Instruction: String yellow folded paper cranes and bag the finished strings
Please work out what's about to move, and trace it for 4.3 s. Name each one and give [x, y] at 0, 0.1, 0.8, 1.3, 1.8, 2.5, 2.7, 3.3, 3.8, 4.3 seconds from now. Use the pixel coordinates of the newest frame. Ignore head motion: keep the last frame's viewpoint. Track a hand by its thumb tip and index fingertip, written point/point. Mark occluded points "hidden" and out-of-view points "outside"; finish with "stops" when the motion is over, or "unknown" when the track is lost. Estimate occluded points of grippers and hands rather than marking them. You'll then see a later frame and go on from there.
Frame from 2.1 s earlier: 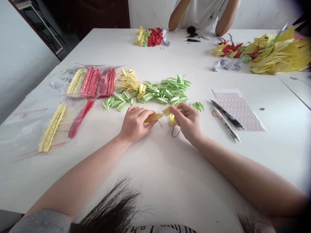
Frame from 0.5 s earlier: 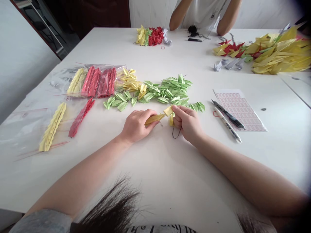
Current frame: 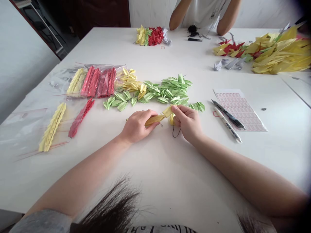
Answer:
long string of yellow paper cranes: [152, 120] [151, 120] [151, 113] [149, 114] [149, 115] [153, 117] [153, 117] [152, 118] [150, 118] [147, 118]
left hand: [159, 122]/[157, 117] [159, 122]/[157, 117] [154, 114]/[153, 111] [154, 114]/[153, 112] [153, 116]/[154, 113] [159, 120]/[154, 113] [159, 121]/[155, 113] [160, 121]/[156, 111] stops
right hand: [171, 104]/[177, 117] [170, 105]/[177, 118] [168, 111]/[168, 115] [164, 114]/[165, 116] [165, 115]/[164, 116] [175, 103]/[177, 119] [174, 105]/[177, 121] [169, 109]/[173, 124] [163, 116]/[163, 121] [171, 112]/[171, 115]

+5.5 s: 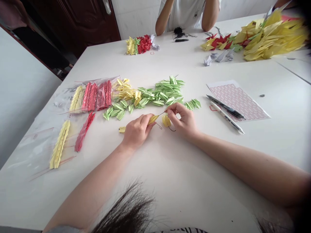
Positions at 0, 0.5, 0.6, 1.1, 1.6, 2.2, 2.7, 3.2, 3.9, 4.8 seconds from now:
long string of yellow paper cranes: [144, 123] [145, 123] [145, 123] [152, 117] [154, 115] [158, 116] [151, 122] [152, 127] [151, 130] [134, 109]
left hand: [156, 122]/[153, 116] [156, 122]/[153, 116] [156, 122]/[153, 116] [155, 121]/[150, 114] [153, 121]/[149, 115] [149, 114]/[150, 113] [148, 118]/[157, 127] [151, 126]/[152, 134] [153, 130]/[154, 136] [127, 106]/[126, 120]
right hand: [168, 112]/[167, 114] [169, 111]/[167, 113] [169, 111]/[167, 113] [183, 102]/[179, 106] [182, 99]/[179, 105] [174, 97]/[178, 96] [163, 114]/[162, 109] [158, 130]/[154, 122] [158, 132]/[154, 124] [164, 125]/[163, 122]

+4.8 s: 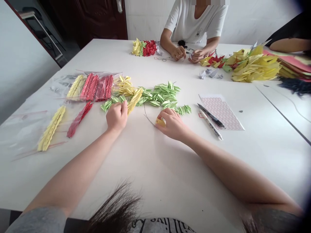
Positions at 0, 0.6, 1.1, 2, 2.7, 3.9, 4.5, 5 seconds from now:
long string of yellow paper cranes: [133, 103] [135, 112] [132, 114] stops
single yellow folded paper crane: [161, 123] [166, 112] [157, 118] [150, 114] [151, 120] [150, 114] [149, 114] [149, 118]
left hand: [126, 100]/[123, 114] [128, 108]/[129, 106] [159, 121]/[156, 126] [148, 113]/[148, 122] [150, 117]/[144, 124] [151, 114]/[154, 114] [150, 113]/[150, 119] [152, 117]/[151, 116]
right hand: [157, 123]/[157, 121] [164, 104]/[166, 111] [159, 110]/[162, 116] [174, 103]/[172, 109] [172, 107]/[161, 113] [155, 118]/[157, 118] [171, 108]/[171, 108] [162, 118]/[158, 117]

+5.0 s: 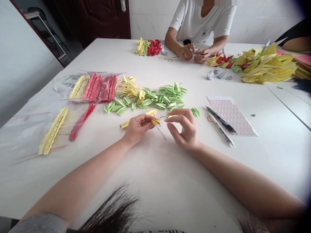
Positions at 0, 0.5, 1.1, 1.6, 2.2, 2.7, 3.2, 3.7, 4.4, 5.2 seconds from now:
single yellow folded paper crane: [155, 122] [157, 125] [157, 122] [157, 120] [158, 122] [157, 123] [158, 124] [154, 124] [157, 129] [158, 134]
left hand: [159, 122]/[157, 120] [161, 126]/[158, 123] [160, 126]/[161, 116] [161, 125]/[158, 116] [161, 125]/[159, 112] [159, 124]/[156, 120] [160, 125]/[160, 119] [157, 122]/[155, 123] [158, 128]/[156, 132] [155, 126]/[159, 133]
right hand: [170, 123]/[166, 122] [157, 126]/[157, 121] [158, 125]/[158, 122] [164, 124]/[156, 120] [168, 121]/[157, 118] [161, 123]/[161, 124] [160, 122]/[163, 123] [158, 124]/[160, 123] [164, 122]/[164, 124] [168, 118]/[168, 121]

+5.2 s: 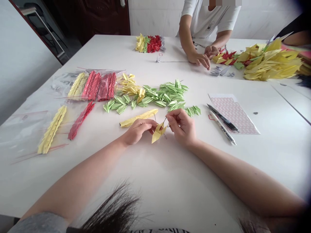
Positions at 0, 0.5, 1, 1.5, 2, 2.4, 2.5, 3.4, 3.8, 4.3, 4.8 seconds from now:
long string of yellow paper cranes: [138, 117] [138, 117] [137, 119] [140, 118] [143, 119] [146, 121] [146, 120] [147, 120] [147, 120] [145, 121] [149, 126]
single yellow folded paper crane: [158, 133] [157, 120] [158, 120] [158, 118] hidden hidden hidden hidden hidden hidden hidden
left hand: [156, 124]/[160, 131] [161, 124]/[157, 120] [157, 120]/[157, 119] [153, 119]/[156, 112] [157, 124]/[156, 119] [156, 120]/[151, 118] [155, 119]/[149, 117] [155, 119]/[151, 118] [149, 119]/[150, 117] [148, 122]/[152, 120] [163, 131]/[159, 122]
right hand: [168, 116]/[168, 119] [173, 112]/[173, 115] [196, 99]/[191, 104] [177, 106]/[173, 107] [161, 118]/[164, 121] [165, 115]/[170, 118] [167, 114]/[171, 117] [169, 113]/[172, 116] [168, 112]/[171, 116] [165, 116]/[169, 119] [168, 111]/[176, 123]

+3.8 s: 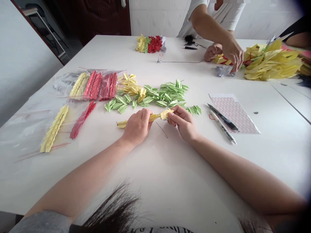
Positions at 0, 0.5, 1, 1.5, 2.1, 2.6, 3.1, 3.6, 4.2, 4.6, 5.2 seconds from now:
long string of yellow paper cranes: [148, 119] [146, 120] [150, 125] [152, 127] [150, 125] [148, 123] [148, 124] [148, 124] [146, 122] stops
left hand: [150, 119]/[151, 116] [149, 121]/[153, 119] [163, 130]/[160, 121] [165, 135]/[159, 129] [162, 130]/[155, 124] [160, 127]/[152, 123] [161, 128]/[153, 125] [160, 129]/[153, 125] [160, 124]/[151, 122] [158, 122]/[149, 120] [157, 121]/[149, 120]
right hand: [169, 112]/[171, 116] [166, 115]/[170, 119] [169, 110]/[177, 122] [168, 112]/[176, 124] [168, 110]/[176, 123] [168, 110]/[174, 124] [168, 111]/[175, 125] [167, 110]/[174, 123] [167, 109]/[172, 122] [167, 109]/[172, 122] [168, 108]/[173, 124]

